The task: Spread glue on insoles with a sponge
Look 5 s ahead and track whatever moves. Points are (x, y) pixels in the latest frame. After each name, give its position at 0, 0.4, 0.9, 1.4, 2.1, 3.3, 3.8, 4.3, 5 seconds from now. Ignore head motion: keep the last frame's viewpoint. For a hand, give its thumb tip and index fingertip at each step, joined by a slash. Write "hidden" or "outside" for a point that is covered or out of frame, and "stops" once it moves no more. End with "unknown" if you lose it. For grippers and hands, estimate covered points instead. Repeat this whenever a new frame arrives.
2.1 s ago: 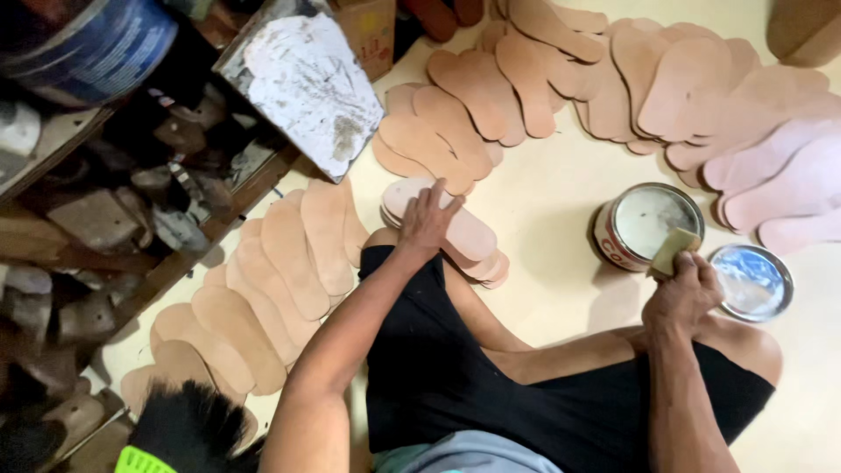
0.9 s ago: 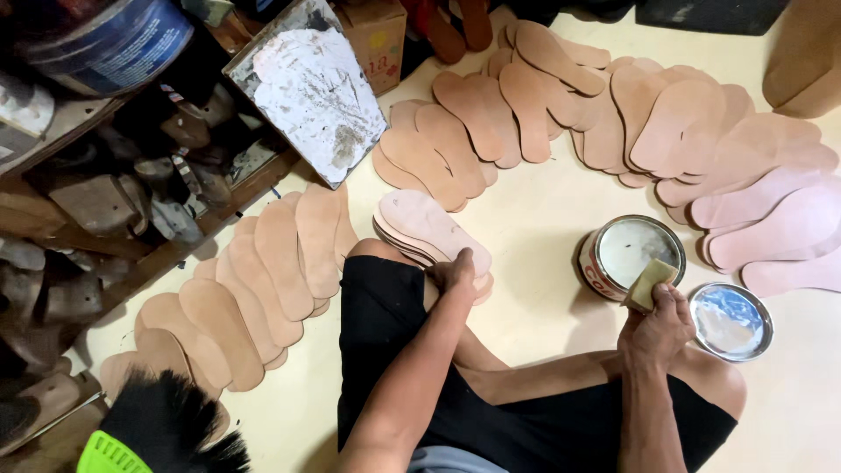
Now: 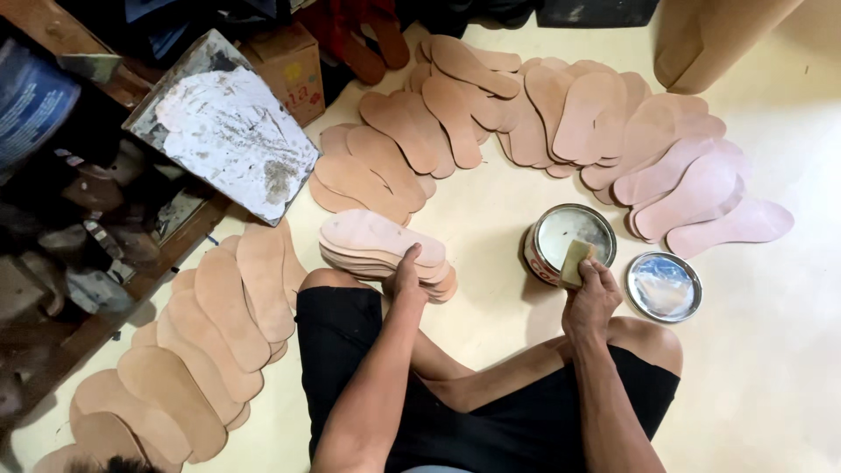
stack of tan insoles: (386, 254) (427, 217) (494, 219) (499, 220) (473, 192) (479, 215) stops
tan leather insole: hidden hidden hidden hidden hidden (442, 215) (381, 218) (379, 254) (379, 271)
left hand: (407, 246)/(401, 268) (456, 241)/(423, 229) (483, 249)/(468, 218) (499, 267)/(474, 220) (474, 223)/(454, 199) (444, 234)/(429, 215) (359, 242)/(372, 222) (392, 280)/(395, 257) (379, 280)/(390, 258)

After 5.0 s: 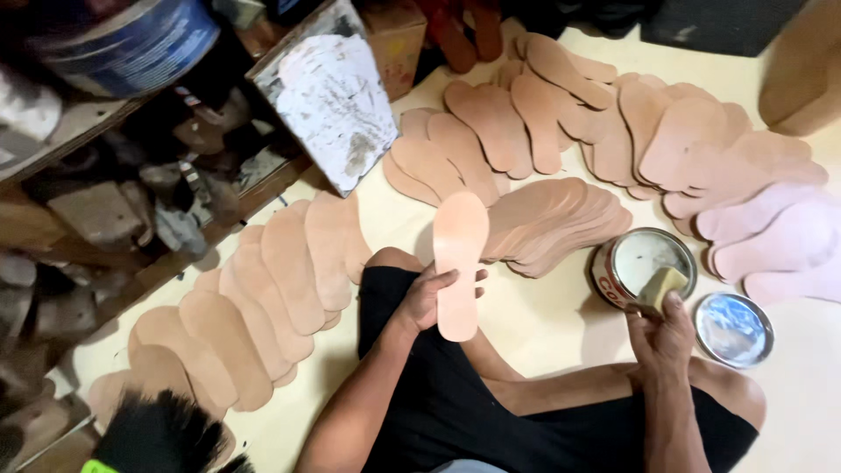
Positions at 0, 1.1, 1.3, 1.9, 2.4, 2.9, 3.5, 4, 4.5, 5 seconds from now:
small yellowish sponge: (661, 288) (639, 266) (661, 253) (531, 274) (535, 296) (586, 260) (490, 333) (554, 261) (492, 352) (573, 268)
tan leather insole: (459, 265) (499, 291) (513, 292) (510, 321) (512, 316) (518, 327) (538, 289) (538, 293) (512, 244) (513, 311)
left hand: (460, 275)/(471, 255) (446, 271)/(462, 270) (469, 278)/(494, 273) (470, 331)/(501, 293) (461, 317)/(494, 285) (469, 325)/(498, 299) (502, 264)/(525, 258) (505, 281)/(519, 252) (478, 244)/(479, 213) (478, 301)/(486, 265)
right hand: (667, 289)/(666, 282) (638, 275)/(629, 281) (664, 261)/(667, 244) (543, 284)/(537, 279) (563, 298)/(562, 285) (599, 270)/(599, 260) (503, 337)/(497, 330) (564, 274)/(561, 266) (506, 354)/(498, 353) (585, 281)/(585, 275)

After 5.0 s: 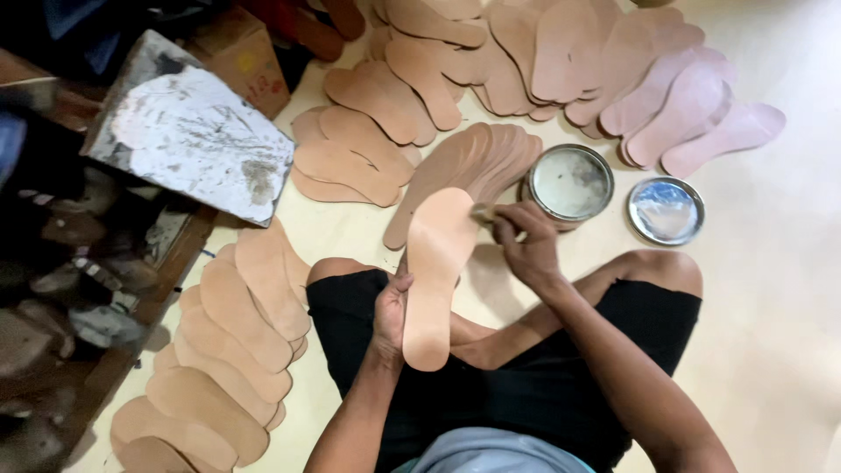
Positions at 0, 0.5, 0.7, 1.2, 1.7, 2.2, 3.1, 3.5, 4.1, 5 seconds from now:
small yellowish sponge: (482, 214) (547, 233) (535, 226) (532, 230) (531, 232) (539, 229) (541, 230) (542, 227) (568, 209) (562, 178)
tan leather insole: (434, 279) (352, 230) (326, 192) (364, 190) (377, 196) (367, 178) (216, 283) stops
tan leather insole: (426, 184) (426, 184) (426, 184) (426, 184) (426, 184) (426, 184) (426, 184) (426, 184) (424, 179) (394, 236)
left hand: (411, 279)/(410, 240) (333, 231)/(332, 211) (314, 200)/(307, 175) (347, 190)/(352, 168) (382, 221)/(348, 173) (362, 198)/(361, 191) (232, 279)/(228, 290) (322, 235)/(313, 226) (429, 213)/(411, 191) (373, 263)/(395, 225)
right hand: (497, 222)/(495, 216) (558, 230)/(561, 223) (544, 224)/(545, 213) (541, 227)/(538, 219) (543, 230)/(539, 221) (541, 231)/(537, 223) (546, 228)/(545, 220) (548, 225)/(548, 216) (577, 206)/(582, 199) (567, 178)/(566, 167)

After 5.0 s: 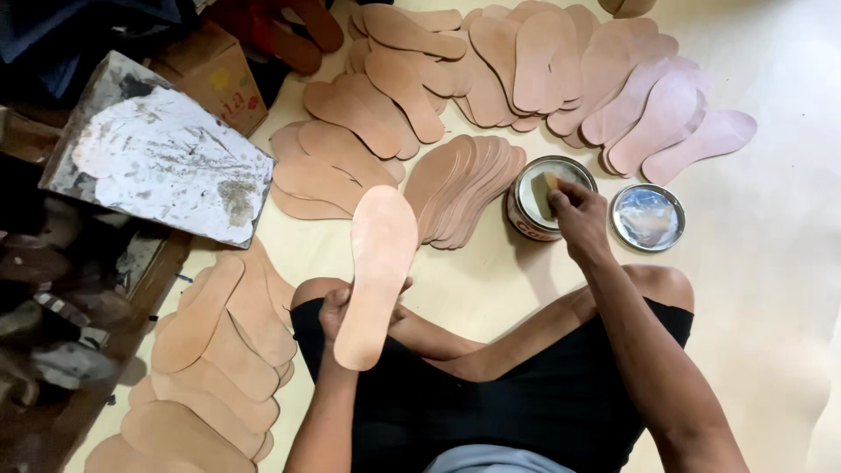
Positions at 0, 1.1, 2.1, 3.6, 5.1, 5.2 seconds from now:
small yellowish sponge: (544, 193) (425, 300) (398, 331) (483, 223) (538, 205) (536, 203)
tan leather insole: (377, 277) (420, 302) (414, 274) (398, 328) (237, 326) (237, 326)
left hand: (357, 290)/(378, 248) (403, 318)/(410, 261) (377, 258)/(400, 236) (376, 324)/(389, 284) (420, 218)/(404, 203) (418, 222)/(397, 205)
right hand: (549, 194)/(548, 182) (452, 289)/(444, 282) (412, 330)/(405, 332) (499, 234)/(494, 226) (537, 196)/(534, 188) (532, 215)/(529, 214)

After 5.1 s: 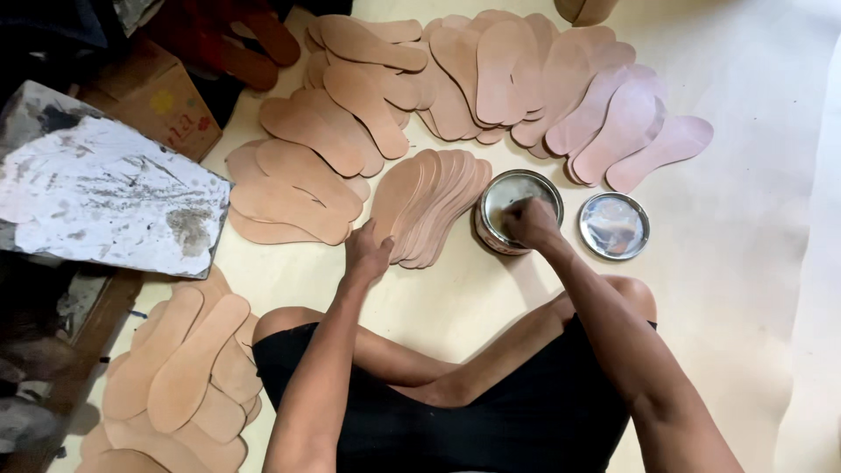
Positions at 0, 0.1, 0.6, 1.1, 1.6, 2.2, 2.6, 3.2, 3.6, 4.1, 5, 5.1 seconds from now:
small yellowish sponge: (509, 217) (507, 215) (475, 213) (373, 310) (449, 242) (455, 249) (391, 305) (369, 404) (367, 392) (435, 275) (486, 243) (485, 243)
tan leather insole: (392, 210) (389, 209) (379, 250) (395, 312) (395, 342) (392, 342) (402, 327) (385, 313) (382, 295) (396, 350) (188, 426) (208, 408)
left hand: (390, 236)/(373, 220) (388, 240)/(366, 222) (375, 276)/(373, 240) (371, 345)/(385, 291) (363, 367)/(392, 329) (360, 371)/(383, 323) (368, 320)/(399, 299) (361, 304)/(384, 280) (366, 319)/(360, 264) (366, 370)/(377, 308) (211, 426)/(197, 433) (229, 409)/(220, 413)
right hand: (507, 209)/(504, 200) (503, 227)/(500, 226) (486, 211)/(486, 196) (388, 313)/(378, 305) (456, 252)/(446, 256) (458, 254)/(452, 246) (409, 307)/(400, 302) (387, 400)/(376, 398) (386, 389)/(377, 387) (452, 270)/(447, 263) (498, 243)/(495, 237) (497, 242)/(494, 237)

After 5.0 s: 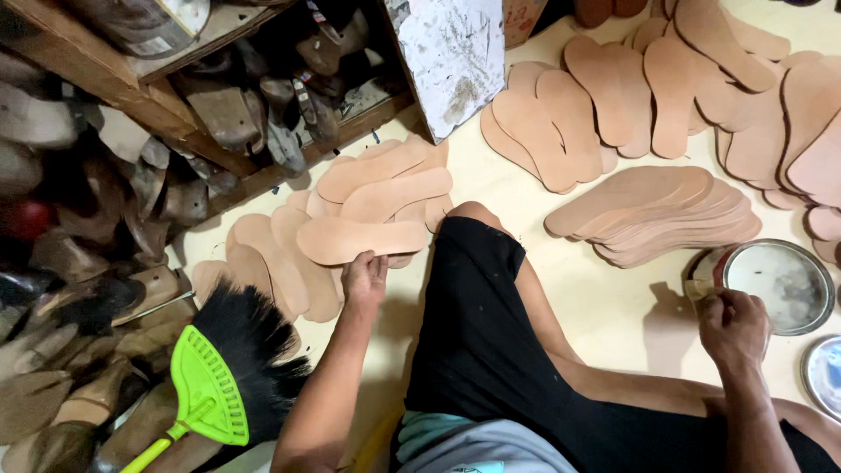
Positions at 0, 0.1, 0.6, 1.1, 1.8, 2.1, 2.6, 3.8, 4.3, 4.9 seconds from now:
small yellowish sponge: (698, 293) (695, 293) (670, 298) (746, 299) (739, 265) (653, 238) (686, 238) (578, 293) (598, 316) (701, 275)
tan leather insole: (361, 240) (376, 240) (396, 236) stops
tan leather insole: (610, 201) (610, 201) (610, 201) (634, 202) (581, 238) (594, 274) (597, 300) (609, 257) (591, 243) (574, 299)
left hand: (374, 253)/(362, 250) (388, 252)/(379, 249) (458, 227)/(456, 215) (609, 228)/(604, 203) (552, 236)/(592, 222) (573, 276)/(609, 248) (568, 306)/(614, 278) (577, 220)/(625, 225) (583, 241)/(593, 206) (558, 296)/(587, 256)
right hand: (716, 302)/(711, 295) (712, 301)/(710, 295) (688, 305)/(684, 303) (764, 304)/(766, 299) (759, 267)/(767, 253) (661, 256)/(666, 243) (696, 249)/(688, 238) (592, 302)/(588, 294) (613, 331)/(603, 324) (720, 287)/(720, 278)

